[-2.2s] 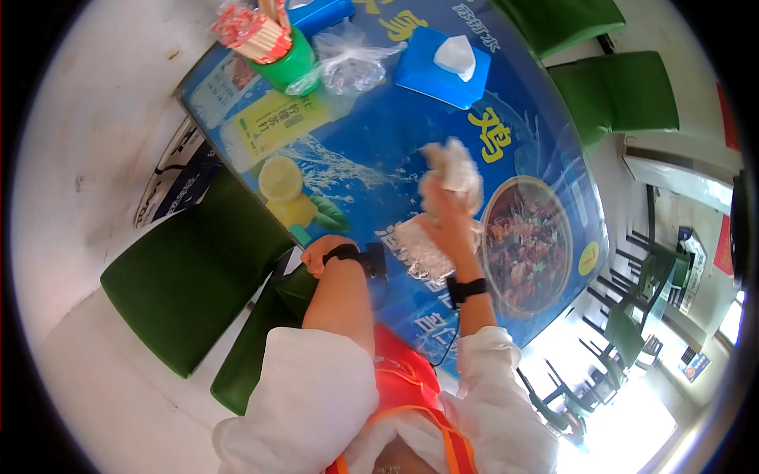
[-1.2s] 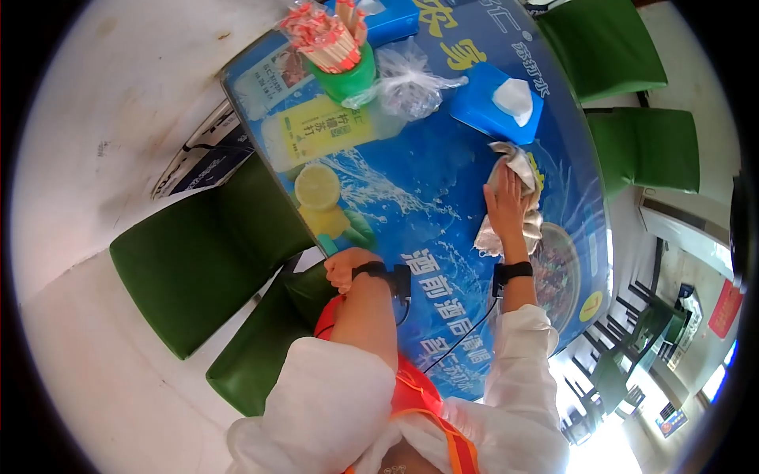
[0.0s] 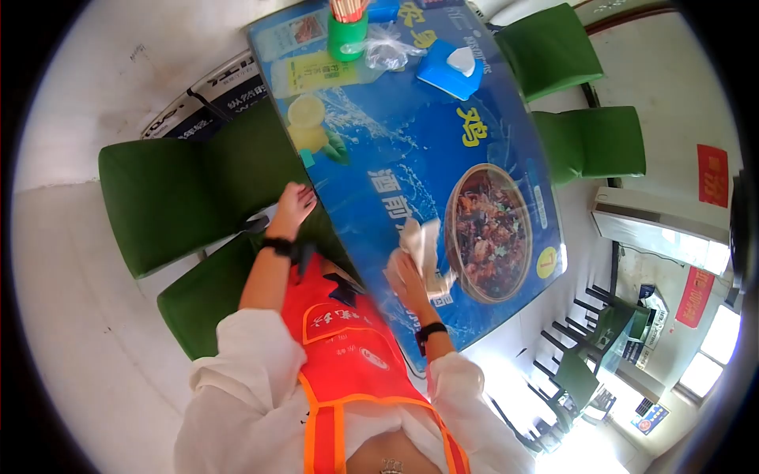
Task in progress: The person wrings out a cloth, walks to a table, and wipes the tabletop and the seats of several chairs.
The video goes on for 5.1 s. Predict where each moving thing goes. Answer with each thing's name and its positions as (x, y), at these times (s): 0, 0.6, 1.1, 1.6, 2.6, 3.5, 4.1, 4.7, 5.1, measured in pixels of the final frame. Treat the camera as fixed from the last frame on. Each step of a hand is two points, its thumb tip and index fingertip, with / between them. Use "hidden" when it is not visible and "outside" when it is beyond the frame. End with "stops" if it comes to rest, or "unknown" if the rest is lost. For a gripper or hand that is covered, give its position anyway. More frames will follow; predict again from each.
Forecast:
beige cleaning cloth: (425, 256) (396, 248) (413, 292) (413, 292) (394, 276) (350, 204) (403, 263) (434, 311) (433, 296)
left hand: (296, 183)/(304, 185) (185, 276)/(195, 270) (376, 276)/(379, 271) (402, 305)/(411, 299) (373, 278)/(379, 260) (320, 206)/(327, 180) (371, 292)/(387, 276) (391, 304)/(401, 285) (373, 275)/(375, 249)
right hand: (392, 282)/(392, 260) (365, 260)/(363, 244) (448, 318)/(447, 310) (436, 309)/(432, 305) (393, 305)/(389, 300) (348, 245)/(354, 212) (410, 291)/(432, 269) (401, 335)/(402, 320) (398, 317)/(401, 299)

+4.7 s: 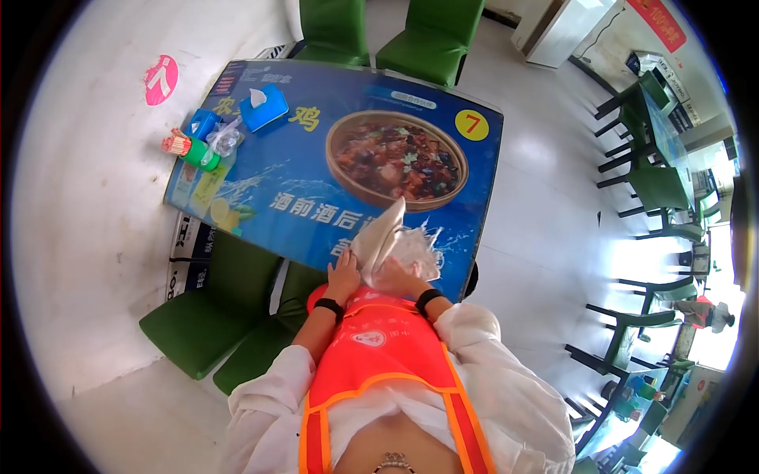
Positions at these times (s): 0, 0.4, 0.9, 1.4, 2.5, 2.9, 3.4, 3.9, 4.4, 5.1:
beige cleaning cloth: (394, 248) (381, 238) (340, 226) (317, 240) (227, 221) (191, 200) (183, 193) (221, 196) (228, 196) (357, 217)
left hand: (357, 271)/(354, 252) (328, 262)/(317, 246) (312, 270)/(305, 249) (317, 260)/(303, 238) (223, 221)/(207, 216) (188, 195)/(181, 188) (179, 183)/(174, 176) (229, 190)/(222, 180) (228, 189)/(220, 180) (361, 221)/(356, 199)
right hand: (381, 288)/(376, 277) (365, 276)/(360, 262) (330, 258)/(325, 251) (316, 272)/(312, 266) (253, 227)/(241, 213) (257, 209)/(255, 187) (259, 209)/(257, 187) (259, 212)/(262, 188) (255, 208)/(261, 186) (428, 240)/(443, 222)

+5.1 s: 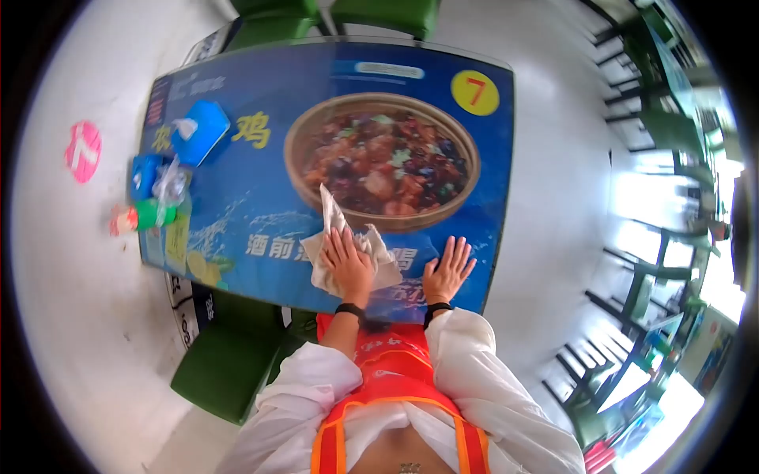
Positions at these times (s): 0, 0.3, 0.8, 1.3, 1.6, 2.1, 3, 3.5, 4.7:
beige cleaning cloth: (347, 251) (341, 200) (349, 247) (290, 229) (284, 207) (285, 205) (282, 206) (279, 206) (290, 202)
left hand: (353, 253)/(341, 230) (339, 193)/(335, 170) (354, 251)/(349, 226) (278, 219)/(259, 215) (269, 198)/(254, 195) (268, 200)/(253, 195) (269, 201)/(250, 194) (267, 201)/(250, 194) (281, 189)/(269, 174)
right hand: (438, 260)/(455, 238) (437, 262)/(454, 239) (436, 262)/(452, 240) (436, 261)/(451, 239) (436, 263)/(451, 240) (436, 262)/(450, 238) (368, 247)/(367, 220) (352, 275)/(332, 257) (333, 273)/(322, 250)

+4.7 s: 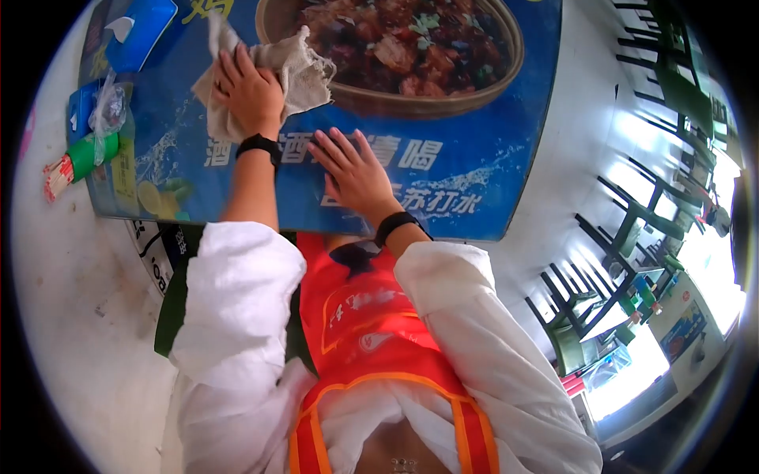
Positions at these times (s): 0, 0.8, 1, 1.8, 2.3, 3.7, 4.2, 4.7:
beige cleaning cloth: (263, 83) (374, 196) (362, 188) (299, 113) (280, 88) (466, 149) (462, 91) (458, 82)
left hand: (250, 67)/(233, 49) (386, 205)/(384, 174) (356, 197)/(343, 169) (276, 113)/(250, 107) (269, 91)/(239, 98) (454, 143)/(455, 108) (451, 94)/(453, 60) (451, 86)/(449, 53)
right hand: (329, 177)/(312, 145) (447, 165)/(447, 146) (382, 175)/(396, 142) (293, 79)/(298, 41) (266, 51)/(269, 16) unknown

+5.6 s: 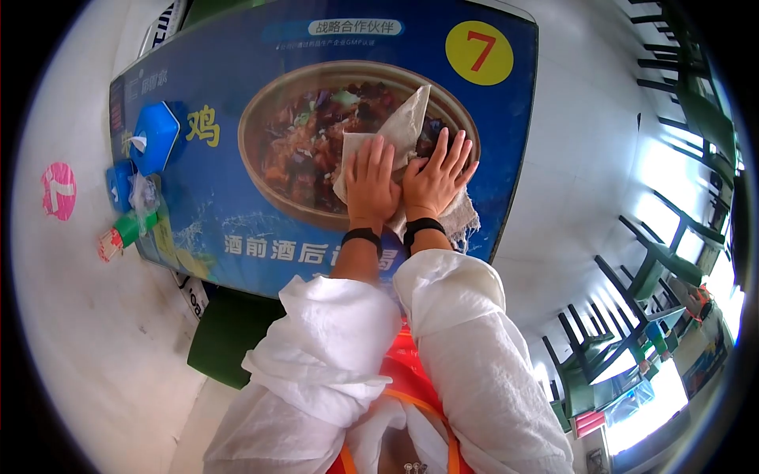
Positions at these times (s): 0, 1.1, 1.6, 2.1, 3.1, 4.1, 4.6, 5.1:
beige cleaning cloth: (403, 172) (400, 174) (402, 169) (401, 174) (392, 248) (401, 284) (408, 293) (420, 304)
left hand: (389, 178)/(390, 145) (388, 179)/(387, 146) (386, 176)/(386, 145) (385, 175)/(385, 144) (387, 249)/(373, 229) (315, 348)/(309, 340) (315, 397)/(299, 410) (313, 395)/(300, 400)
right hand: (425, 160)/(447, 130) (424, 158)/(445, 129) (424, 157)/(446, 128) (423, 156)/(445, 128) (390, 264)/(389, 244) (425, 259)/(412, 239) (397, 312)/(388, 297) (429, 319)/(428, 312)

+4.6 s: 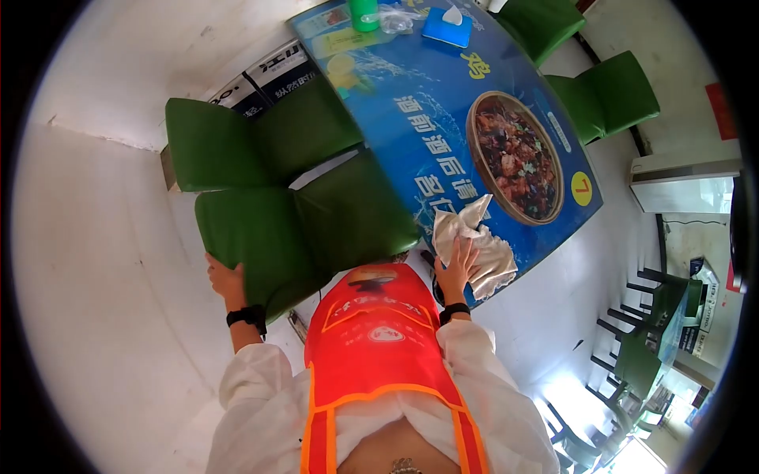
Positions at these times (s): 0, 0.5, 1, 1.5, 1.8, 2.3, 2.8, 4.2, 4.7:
beige cleaning cloth: (473, 246) (463, 266) (447, 316) (486, 393) (498, 419) (547, 446) (531, 468) (622, 392) (631, 361)
left hand: (242, 265)/(205, 256) (236, 264)/(215, 253) outside outside outside (536, 421)/(533, 419) (526, 471)/(530, 469) (626, 404)/(625, 402) (640, 364)/(638, 362)
right hand: (437, 259)/(456, 237) (446, 288)/(452, 281) (450, 338)/(452, 337) (487, 399)/(483, 401) (502, 416)/(500, 416) (535, 454)/(535, 452) (528, 471)/(529, 470) (615, 394)/(617, 387) (623, 363)/(624, 351)

